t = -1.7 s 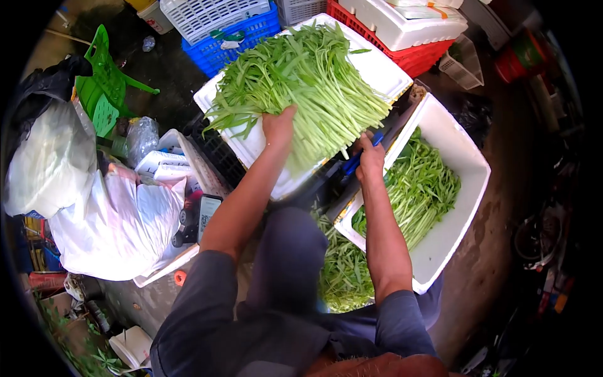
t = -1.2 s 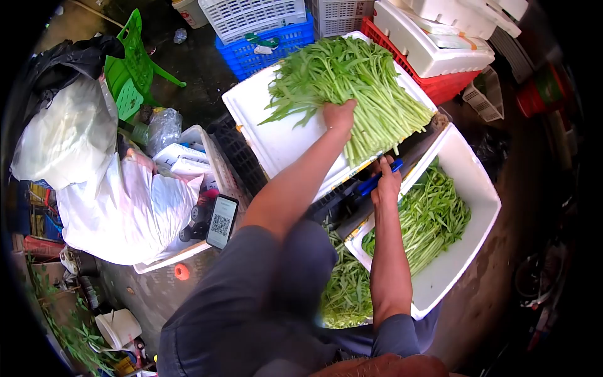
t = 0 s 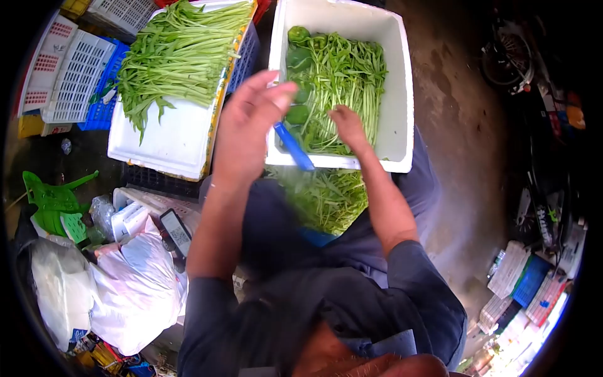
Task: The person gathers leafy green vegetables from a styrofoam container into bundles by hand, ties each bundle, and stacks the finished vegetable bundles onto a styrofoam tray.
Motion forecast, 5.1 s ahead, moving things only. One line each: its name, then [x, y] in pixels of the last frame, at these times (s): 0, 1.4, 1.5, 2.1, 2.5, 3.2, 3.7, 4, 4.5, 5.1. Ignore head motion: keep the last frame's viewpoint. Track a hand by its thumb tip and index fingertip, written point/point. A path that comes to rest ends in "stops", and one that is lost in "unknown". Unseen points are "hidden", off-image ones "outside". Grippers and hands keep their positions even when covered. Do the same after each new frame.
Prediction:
bundle of leafy green stalks: hidden [352, 89] [346, 85] [343, 85] [371, 97] [406, 132] [394, 147] [362, 162] [360, 163] [356, 166]
left hand: [281, 96]/[277, 75] [290, 95]/[291, 89] [289, 94]/[291, 89] [291, 96]/[294, 92] [297, 100]/[300, 95] [373, 141]/[360, 123] [370, 154]/[369, 160] [347, 172]/[344, 176] [345, 185]/[348, 180] [341, 179]/[343, 175]
right hand: [331, 110]/[336, 112] [355, 108]/[364, 107] [351, 105]/[361, 102] [349, 115]/[359, 104] [371, 120]/[369, 118] [398, 164]/[397, 148] [385, 178]/[384, 162] [362, 190]/[361, 181] [362, 191]/[358, 186] [352, 203]/[349, 191]

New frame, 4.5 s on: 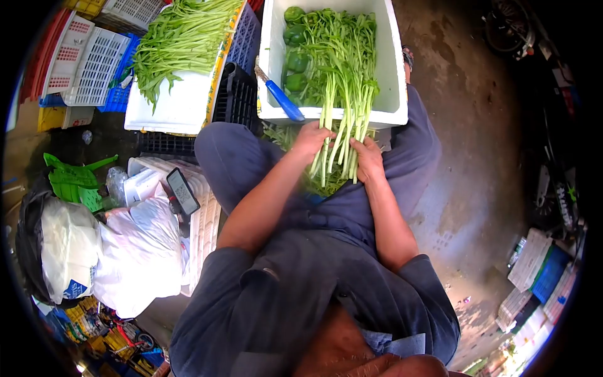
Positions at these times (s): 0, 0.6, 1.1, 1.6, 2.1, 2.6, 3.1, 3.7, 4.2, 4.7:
bundle of leafy green stalks: [347, 110] [344, 115] [340, 117] [339, 111] stops
right hand: [352, 138]/[349, 135] [342, 151]/[340, 141] [335, 149]/[332, 140] [326, 157]/[327, 151] [342, 128]/[345, 128] [346, 122]/[347, 125] [343, 124]/[347, 124] [344, 122]/[346, 121] [344, 121]/[346, 123] [346, 128]/[345, 129]

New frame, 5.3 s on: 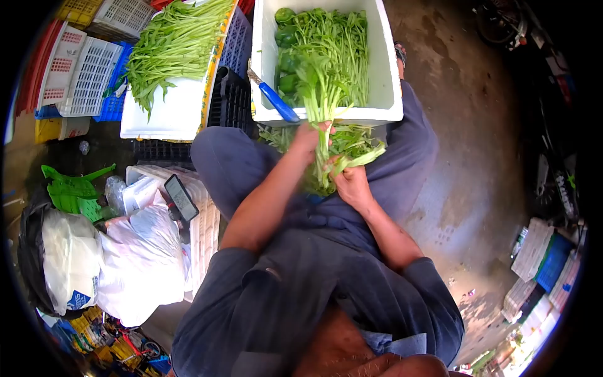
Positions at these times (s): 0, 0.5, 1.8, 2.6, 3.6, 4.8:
right hand: [332, 166]/[328, 165] [349, 125]/[353, 112] [344, 126]/[346, 130] [345, 113]/[346, 109] [348, 103]/[348, 106] [344, 118]/[345, 117]

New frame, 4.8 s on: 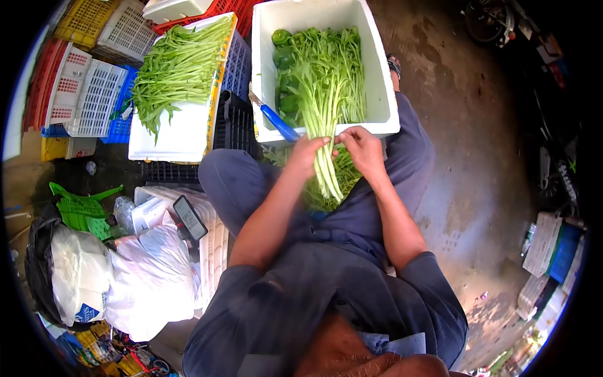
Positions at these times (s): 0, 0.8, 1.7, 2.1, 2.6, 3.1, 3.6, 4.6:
bundle of leafy green stalks: [321, 123] [321, 121] [325, 121] [324, 119] [323, 109] [337, 111] [329, 136] [326, 138]
left hand: [328, 138]/[333, 132] [332, 137]/[333, 130] [333, 141]/[335, 131] [334, 140]/[334, 131] [335, 136]/[331, 127] [330, 127]/[328, 122] [340, 146]/[347, 146] [334, 148]/[339, 145]
right hand: [341, 134]/[343, 133] [342, 131]/[343, 133] [341, 131]/[344, 129] [349, 157]/[356, 143] [315, 174]/[338, 145] [342, 170]/[332, 150] [347, 185]/[323, 178] [332, 171]/[337, 160]

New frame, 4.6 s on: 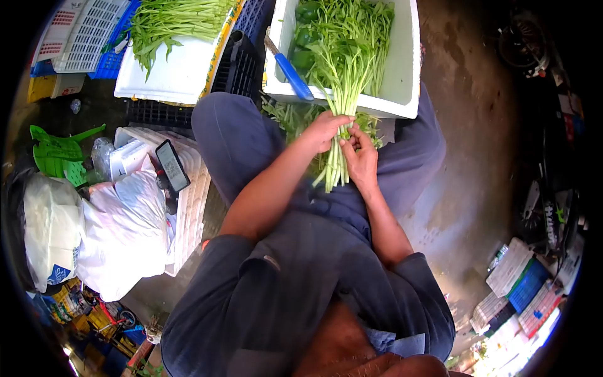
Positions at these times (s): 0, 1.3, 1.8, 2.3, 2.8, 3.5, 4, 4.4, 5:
bundle of leafy green stalks: [343, 106] [345, 101] [345, 99] [342, 95] [270, 43] [252, 24] [279, 27] [307, 39] [308, 59]
small sprig of leafy green stalks: hidden hidden hidden hidden hidden [356, 50] [383, 59] [381, 74] [350, 85]
left hand: [350, 118]/[354, 116] [348, 125]/[352, 115] [347, 114]/[350, 113] [347, 118]/[348, 115] [292, 56]/[301, 35] [274, 33]/[279, 27] [306, 50]/[307, 43] [333, 72]/[331, 62] [332, 82]/[329, 76]
right hand: [343, 142]/[350, 131] [355, 102]/[354, 108] [357, 133]/[357, 136] [374, 146]/[371, 148] [382, 93]/[381, 93] [351, 57]/[350, 61] [376, 107]/[378, 102] [373, 119]/[382, 108] [347, 130]/[360, 117]

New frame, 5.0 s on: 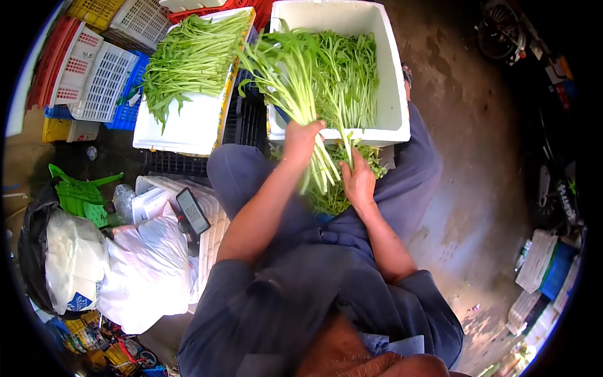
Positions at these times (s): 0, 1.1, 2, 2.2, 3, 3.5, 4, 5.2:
bundle of leafy green stalks: [301, 106] [313, 108] [308, 115] [303, 109] [319, 113] [317, 115] [316, 117] [331, 118]
small sprig of leafy green stalks: [341, 123] [337, 118] [331, 120] [326, 114] [339, 122] [338, 118] [336, 112] hidden
left hand: [323, 123]/[321, 118] [335, 132]/[332, 124] [330, 128]/[326, 119] [323, 123]/[319, 113] [337, 137]/[336, 124] [331, 132]/[328, 120] [325, 128]/[325, 114] [338, 141]/[346, 129]
right hand: [345, 163]/[355, 149] [336, 166]/[341, 150] [343, 156]/[341, 160] [345, 180]/[346, 180] [348, 131]/[347, 133] [340, 149]/[337, 140] [357, 170]/[360, 156] [351, 132]/[347, 128]

